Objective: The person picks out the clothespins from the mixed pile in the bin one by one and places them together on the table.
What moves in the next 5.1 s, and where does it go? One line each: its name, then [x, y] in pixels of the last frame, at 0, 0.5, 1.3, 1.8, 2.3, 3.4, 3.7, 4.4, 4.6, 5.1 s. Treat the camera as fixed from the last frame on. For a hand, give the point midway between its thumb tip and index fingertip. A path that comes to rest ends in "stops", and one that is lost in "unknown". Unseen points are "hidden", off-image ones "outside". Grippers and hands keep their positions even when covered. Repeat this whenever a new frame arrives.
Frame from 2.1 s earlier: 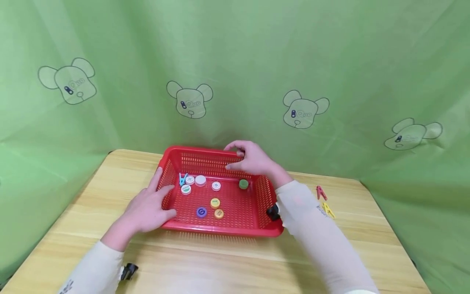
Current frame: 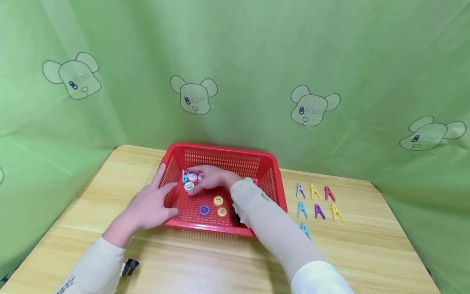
light blue clothespin: [185, 176] [187, 179] [191, 184] [190, 187] [189, 190] [189, 190] [190, 190] [191, 190] [190, 190] [196, 184]
right hand: [200, 180] [205, 186] [210, 187] [212, 190] [211, 195] [202, 188] [200, 192] [201, 193] [201, 193] [207, 187]

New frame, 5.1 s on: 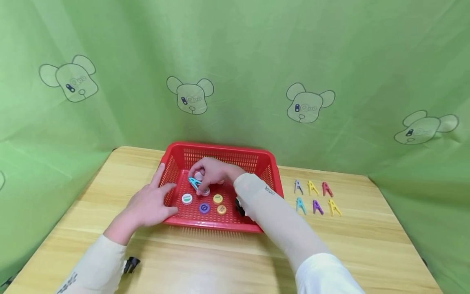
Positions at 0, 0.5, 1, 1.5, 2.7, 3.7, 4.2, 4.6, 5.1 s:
light blue clothespin: [195, 183] [203, 181] [215, 178] [225, 175] [259, 180] [289, 193] [307, 206] [317, 216] [324, 226]
right hand: [205, 186] [213, 183] [226, 180] [234, 178] [267, 182] [298, 193] [315, 206] [326, 218] [332, 226]

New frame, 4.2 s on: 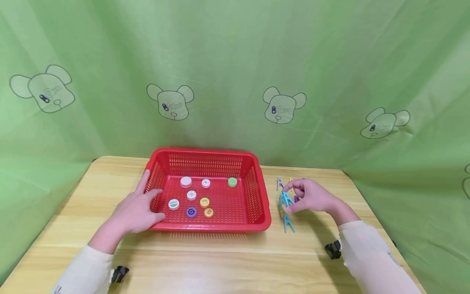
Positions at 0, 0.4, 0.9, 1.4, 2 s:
light blue clothespin: [287, 200] [297, 209] [304, 217] stops
right hand: [295, 200] [306, 210] [311, 218] stops

